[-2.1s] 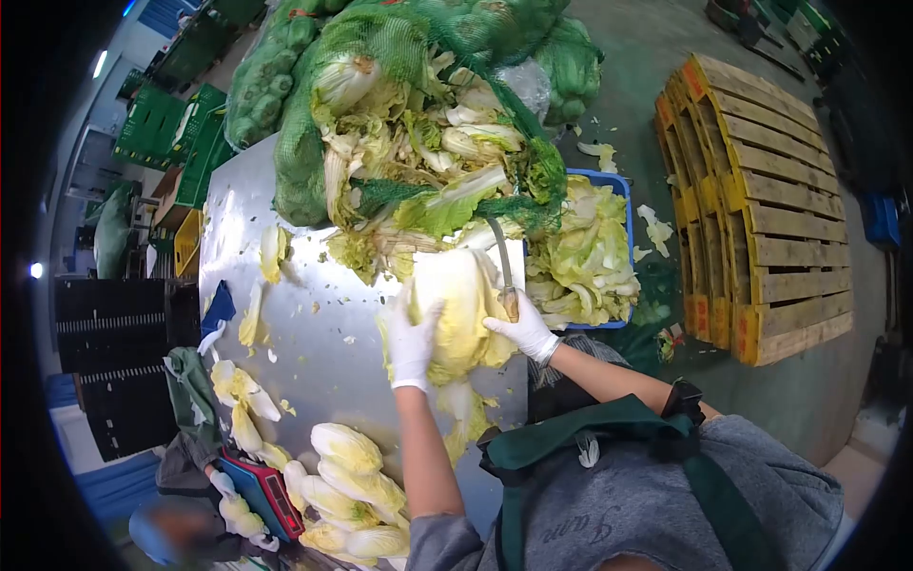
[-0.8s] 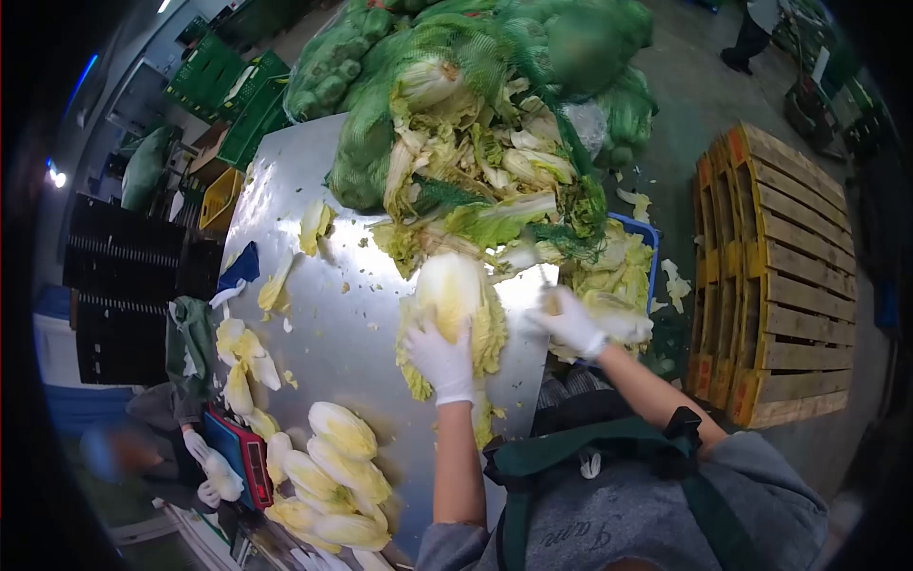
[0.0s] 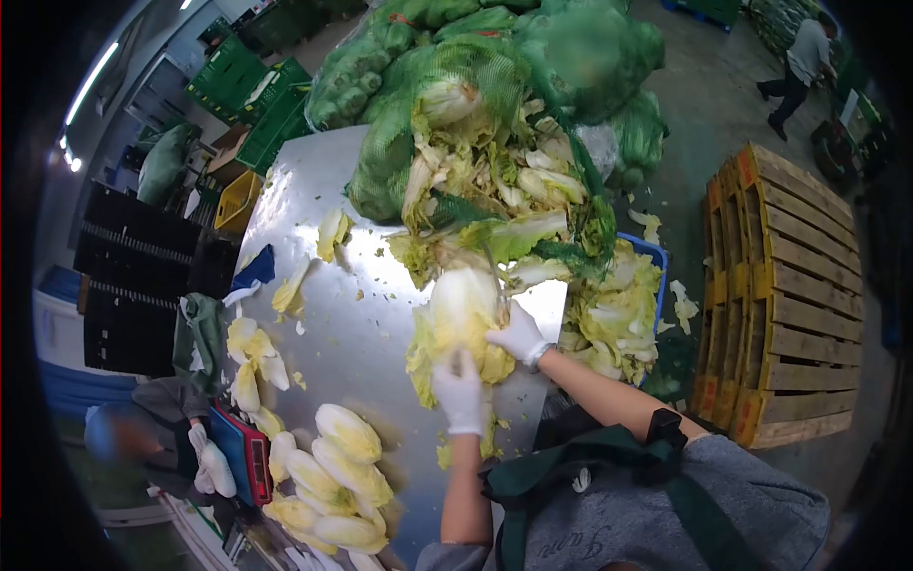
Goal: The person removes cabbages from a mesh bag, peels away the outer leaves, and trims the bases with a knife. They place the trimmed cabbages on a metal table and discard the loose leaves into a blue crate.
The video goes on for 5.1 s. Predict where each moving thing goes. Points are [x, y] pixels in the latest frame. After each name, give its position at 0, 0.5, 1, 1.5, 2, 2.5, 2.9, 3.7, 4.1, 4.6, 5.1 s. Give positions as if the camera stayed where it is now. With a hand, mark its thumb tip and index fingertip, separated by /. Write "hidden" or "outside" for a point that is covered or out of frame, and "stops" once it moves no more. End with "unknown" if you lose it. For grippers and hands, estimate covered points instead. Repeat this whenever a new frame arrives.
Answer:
pale yellow napa cabbage: [465, 314] [464, 314] [464, 309] [463, 332] [530, 376] [522, 346] [493, 362] [520, 360] [572, 362] [540, 385] [516, 392]
curved knife with wooden handle: [501, 293] [507, 285] [507, 293] [504, 285] [630, 274] [523, 304] [553, 300] [623, 288] [589, 288] [551, 288] [632, 265]
bunch of yellow-green cabbage leaves: [494, 357] [500, 351] [501, 360] [519, 359] [611, 285] [630, 297] [630, 297] hidden hidden hidden hidden
pale cabbage leaf: hidden hidden hidden hidden hidden [543, 376] [568, 332] hidden hidden hidden hidden
yellow-green cabbage leaf: hidden hidden hidden hidden hidden hidden [538, 366] [589, 325] [604, 301] hidden hidden
yellow-green cabbage leaf: hidden hidden hidden hidden hidden hidden hidden hidden hidden [549, 336] [590, 315]
left hand: [481, 351]/[456, 336] [470, 331]/[433, 307] [483, 327]/[430, 304] [469, 332]/[445, 312] [518, 384]/[514, 355] [540, 370]/[492, 331] [481, 349]/[489, 343] [500, 367]/[509, 353] [524, 378]/[534, 362] [533, 364]/[519, 356] [503, 383]/[508, 368]
right hand: [485, 332]/[501, 308] [506, 312]/[512, 294] [488, 327]/[509, 313] [509, 316]/[513, 290] [616, 298]/[628, 276] [548, 335]/[558, 304] [566, 332]/[582, 318] [618, 302]/[622, 280] [612, 295]/[619, 287] [547, 313]/[553, 301] [611, 305]/[616, 301]

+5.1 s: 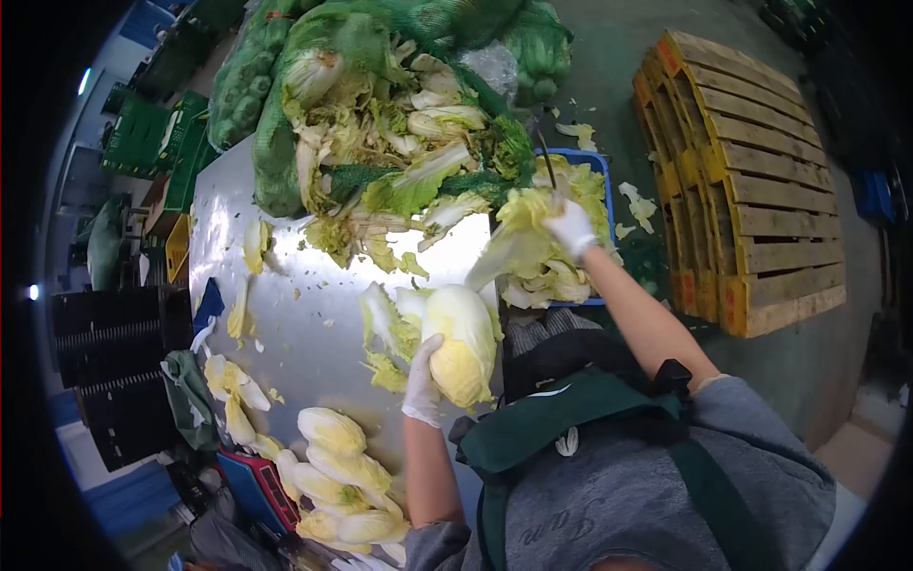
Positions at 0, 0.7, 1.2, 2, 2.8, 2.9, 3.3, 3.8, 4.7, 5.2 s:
pale yellow napa cabbage: [459, 343] [451, 314] [453, 306] [417, 309] [436, 302] [438, 303] [442, 298] [446, 299] [471, 320] [453, 340]
curved knife with wooden handle: [549, 174] [490, 275] [470, 236] [560, 210] [522, 247] [515, 231] [479, 283] [492, 286] [490, 249] [553, 196]
yellow-green cabbage leaf: [515, 240] [567, 218] hidden hidden hidden hidden hidden hidden hidden hidden
pale cabbage leaf: hidden [490, 247] [502, 246] [529, 223] hidden hidden hidden hidden hidden hidden
pale cabbage leaf: hidden hidden hidden hidden hidden hidden hidden hidden [518, 290] [539, 225]
left hand: [440, 338]/[447, 320] [470, 323]/[396, 301] [486, 318]/[396, 291] [379, 342]/[405, 291] [374, 319]/[392, 272] [374, 327]/[396, 278] [394, 328]/[397, 286] [376, 321]/[396, 274] [397, 325]/[423, 284] [419, 334]/[445, 291]
right hand: [538, 223]/[544, 218] [488, 325]/[495, 280] [502, 288]/[509, 261] [534, 230]/[548, 210] [513, 313]/[505, 268] [513, 314]/[516, 272] [523, 340]/[513, 292] [528, 331]/[528, 297] [505, 314]/[503, 271] [553, 219]/[556, 195]

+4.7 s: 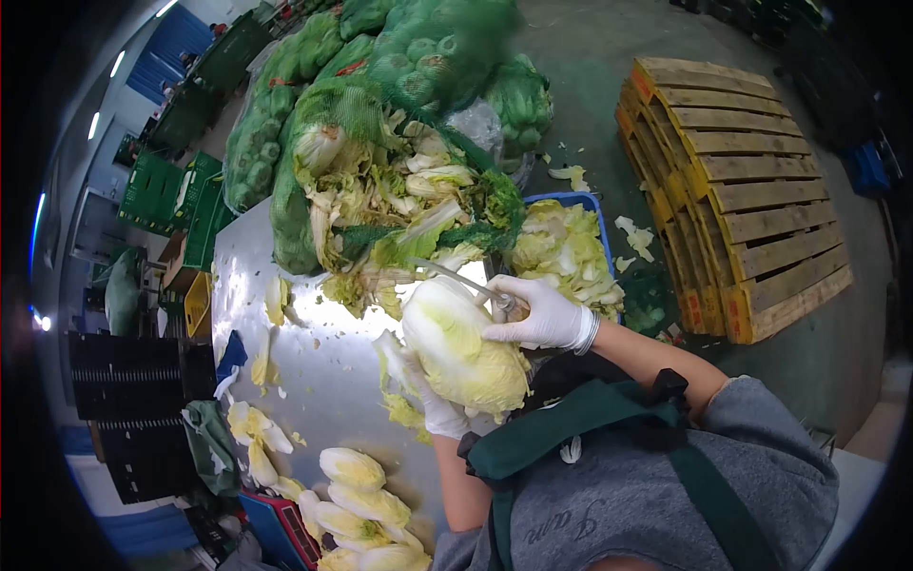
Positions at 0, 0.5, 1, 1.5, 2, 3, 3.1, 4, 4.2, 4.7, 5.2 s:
pale yellow napa cabbage: [462, 345] [450, 365] [422, 329] [419, 332] [420, 329] [434, 341] [436, 344] [472, 350] [446, 363] [444, 329] [439, 364]
curved knife with wooden handle: [471, 284] [529, 236] [492, 289] [503, 281] [479, 278] [514, 353] [518, 343] [529, 180] [553, 227] [481, 281] [549, 216]
pale cabbage leaf: [499, 317] [520, 263] hidden hidden hidden hidden hidden hidden hidden hidden hidden
long pale cabbage leaf: hidden hidden hidden hidden hidden hidden [473, 357] [493, 231] [501, 208] [526, 215] hidden
pale cabbage leaf: hidden hidden hidden hidden hidden hidden hidden hidden hidden [480, 324] [514, 229]
left hand: [401, 352]/[423, 320] [418, 358]/[442, 325] [375, 357]/[391, 321] [383, 365]/[382, 333] [452, 339]/[381, 341] [475, 360]/[381, 353] [469, 365]/[384, 354] [468, 371]/[433, 324] [398, 391]/[412, 340] [383, 350]/[403, 317] [404, 348]/[447, 310]
right hand: [488, 336]/[484, 302] [531, 256]/[532, 235] [489, 356]/[492, 320] [488, 322]/[489, 317] [476, 359]/[480, 290] [502, 332]/[495, 338] [500, 336]/[489, 342] [511, 157]/[507, 157] [547, 203]/[541, 208] [489, 357]/[479, 322] [538, 240]/[547, 228]

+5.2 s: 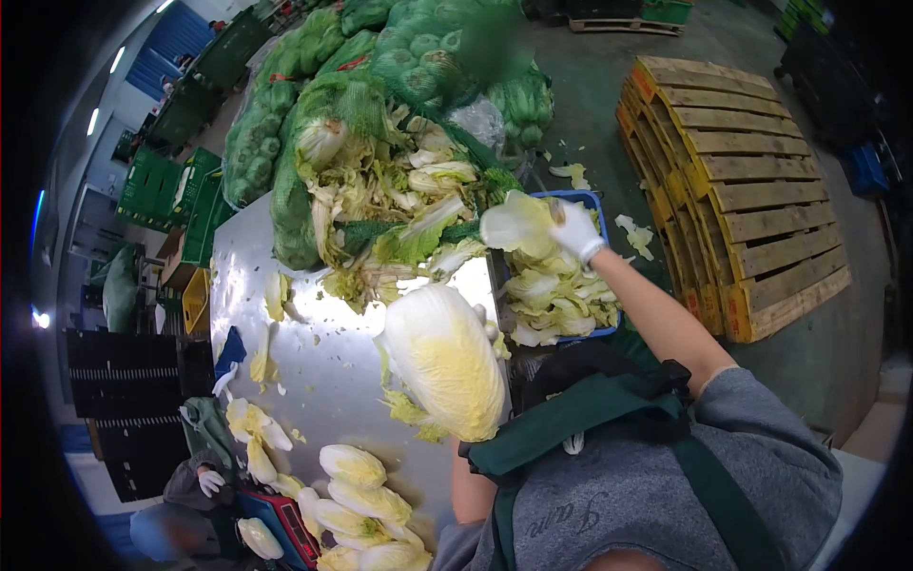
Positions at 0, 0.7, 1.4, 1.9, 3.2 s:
pale yellow napa cabbage: [444, 360] [453, 321] [492, 348] [505, 366] [347, 483]
curved knife with wooden handle: [553, 213] [532, 252] [496, 336] [506, 355] [594, 290]
pale cabbage leaf: [518, 226] [546, 227] hidden hidden hidden
left hand: [409, 343]/[452, 306] [483, 367]/[405, 307] [521, 404]/[458, 307] [521, 430]/[480, 315] [324, 496]/[326, 486]
right hand: [542, 236]/[551, 224] [523, 345]/[522, 309] [549, 293]/[529, 283] [542, 291]/[530, 282] [592, 303]/[595, 295]

